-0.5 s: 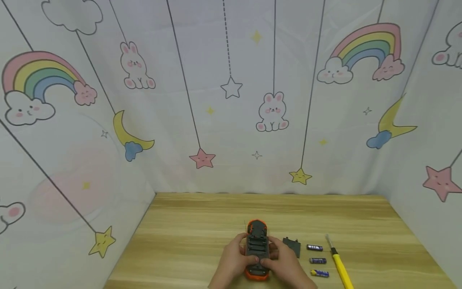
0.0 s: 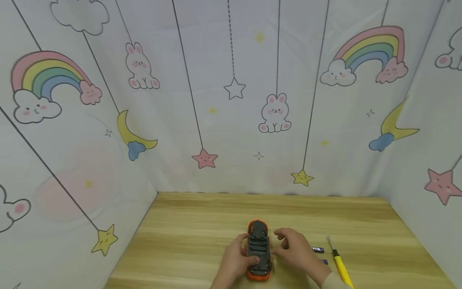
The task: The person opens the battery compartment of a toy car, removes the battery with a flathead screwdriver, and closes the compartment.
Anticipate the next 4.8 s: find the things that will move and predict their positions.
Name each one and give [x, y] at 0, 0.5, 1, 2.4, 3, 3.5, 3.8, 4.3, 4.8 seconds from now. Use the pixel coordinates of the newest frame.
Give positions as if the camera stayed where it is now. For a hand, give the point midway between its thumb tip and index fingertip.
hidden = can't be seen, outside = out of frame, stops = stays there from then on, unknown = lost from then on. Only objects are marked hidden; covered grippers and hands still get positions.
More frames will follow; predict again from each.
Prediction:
black battery cover: [285, 243] [285, 243] [290, 247] [291, 240] [281, 236] [265, 241] [260, 246] stops
right hand: [268, 240] [275, 239] [282, 243] [285, 235] [277, 229] [261, 235] [257, 237] [255, 238] [253, 240]

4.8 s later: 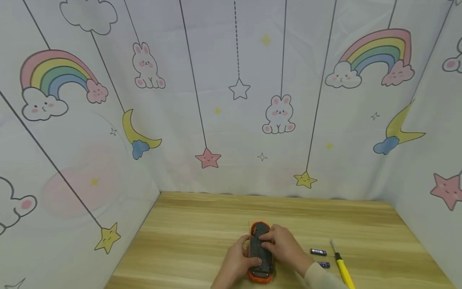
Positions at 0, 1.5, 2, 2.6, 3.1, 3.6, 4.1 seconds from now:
orange toy car: [261, 252] [260, 252] [261, 252] [264, 251] [266, 250] [270, 249] [264, 250]
left hand: [252, 246] [249, 240] [249, 244] [251, 241] [248, 236] [252, 243] [254, 242]
right hand: [255, 241] [262, 240] [259, 239] [257, 241] [260, 242] [268, 239] [267, 240]

